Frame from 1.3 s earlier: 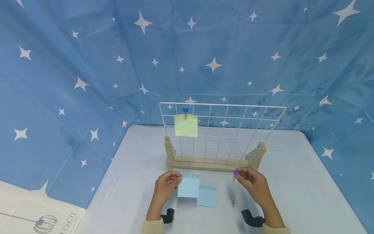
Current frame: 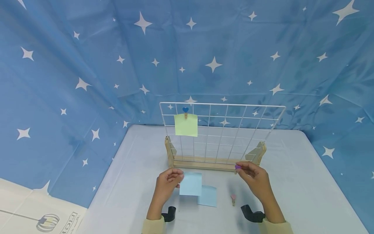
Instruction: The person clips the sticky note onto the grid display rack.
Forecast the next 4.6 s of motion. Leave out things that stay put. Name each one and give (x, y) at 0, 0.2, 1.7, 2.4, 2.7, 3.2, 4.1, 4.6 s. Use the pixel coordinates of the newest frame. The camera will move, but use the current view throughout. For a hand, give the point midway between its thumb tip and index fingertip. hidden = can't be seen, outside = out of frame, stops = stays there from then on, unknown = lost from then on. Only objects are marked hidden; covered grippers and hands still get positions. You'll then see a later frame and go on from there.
light blue sticky note: (191, 184) (191, 183) (192, 181) (192, 179) (192, 178) (192, 176) (194, 172) (196, 168)
purple heart clothespin: (237, 169) (237, 168) (236, 167) (234, 165) (234, 165) (234, 164) (235, 157) (235, 155)
left hand: (186, 175) (186, 175) (186, 172) (186, 170) (186, 170) (186, 167) (188, 162) (188, 159)
right hand: (240, 168) (241, 168) (238, 166) (237, 165) (237, 165) (237, 163) (239, 157) (238, 155)

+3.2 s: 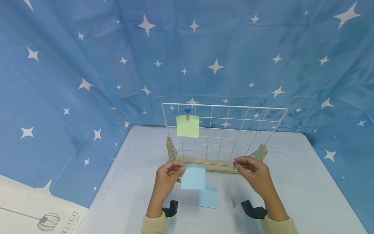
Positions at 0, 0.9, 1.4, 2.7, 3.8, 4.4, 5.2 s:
light blue sticky note: (193, 177) (195, 173) (197, 169) (201, 164) (204, 155) (207, 151) (211, 146)
purple heart clothespin: (236, 165) (237, 159) (237, 157) (237, 153) (233, 149) (233, 146) (230, 140)
left hand: (187, 168) (189, 163) (190, 160) (194, 155) (196, 147) (199, 142) (204, 136)
right hand: (239, 165) (240, 158) (240, 157) (240, 153) (237, 148) (237, 144) (234, 139)

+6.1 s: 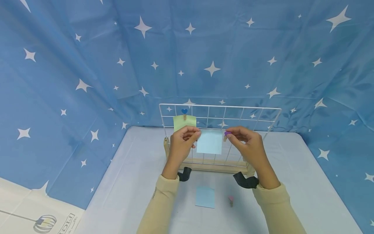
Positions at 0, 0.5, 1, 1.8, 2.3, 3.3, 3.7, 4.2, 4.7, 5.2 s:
light blue sticky note: (210, 142) (210, 140) (211, 137) (213, 134) (212, 132) (215, 129) (215, 128) stops
purple heart clothespin: (226, 135) (227, 132) (226, 130) (227, 127) (226, 124) (224, 121) (224, 117) (222, 115) (217, 116) (215, 116)
left hand: (203, 132) (204, 130) (205, 129) (206, 124) (206, 123) (208, 120) stops
right hand: (230, 134) (231, 131) (230, 129) (232, 126) (231, 123) (229, 118) (230, 115) (228, 112) (221, 113) (219, 112)

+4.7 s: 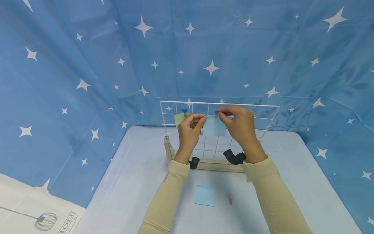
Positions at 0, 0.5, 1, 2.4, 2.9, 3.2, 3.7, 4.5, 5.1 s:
left hand: (209, 117) (209, 117) (208, 118) (203, 132) (200, 141) (200, 145) (199, 152) (200, 159) (200, 167)
right hand: (221, 111) (218, 111) (225, 113) (232, 131) (232, 140) (235, 144) (238, 151) (238, 159) (236, 165)

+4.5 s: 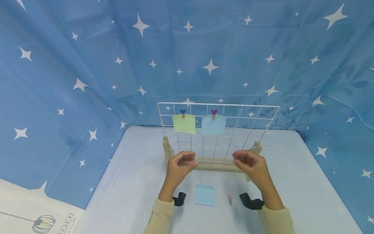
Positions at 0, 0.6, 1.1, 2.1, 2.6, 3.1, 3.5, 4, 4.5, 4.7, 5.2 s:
left hand: (199, 159) (200, 167) (200, 169) (201, 175) (201, 177) (200, 178) (201, 179) (200, 178) (201, 181) (201, 182) (201, 185)
right hand: (237, 159) (235, 164) (236, 169) (236, 177) (236, 181) (235, 182) (235, 184) (235, 187) (236, 190) (235, 191) (234, 194)

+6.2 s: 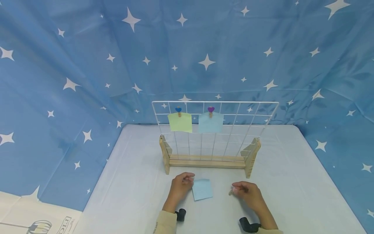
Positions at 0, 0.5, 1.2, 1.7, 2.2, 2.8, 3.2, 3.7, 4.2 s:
light blue sticky note: (202, 190) (202, 187) (203, 187) (203, 183) (204, 181) (203, 181) (205, 179) (207, 178) (209, 175)
pink heart clothespin: (232, 190) (236, 184) (239, 178) (239, 176) (241, 175) (241, 172) (243, 171) (246, 170) (247, 167)
left hand: (197, 180) (196, 181) (197, 180) (198, 176) (198, 174) (198, 173) (199, 170) (201, 169) (202, 166)
right hand: (236, 190) (241, 182) (244, 179) (244, 177) (245, 175) (246, 172) (247, 171) (250, 169) (250, 166)

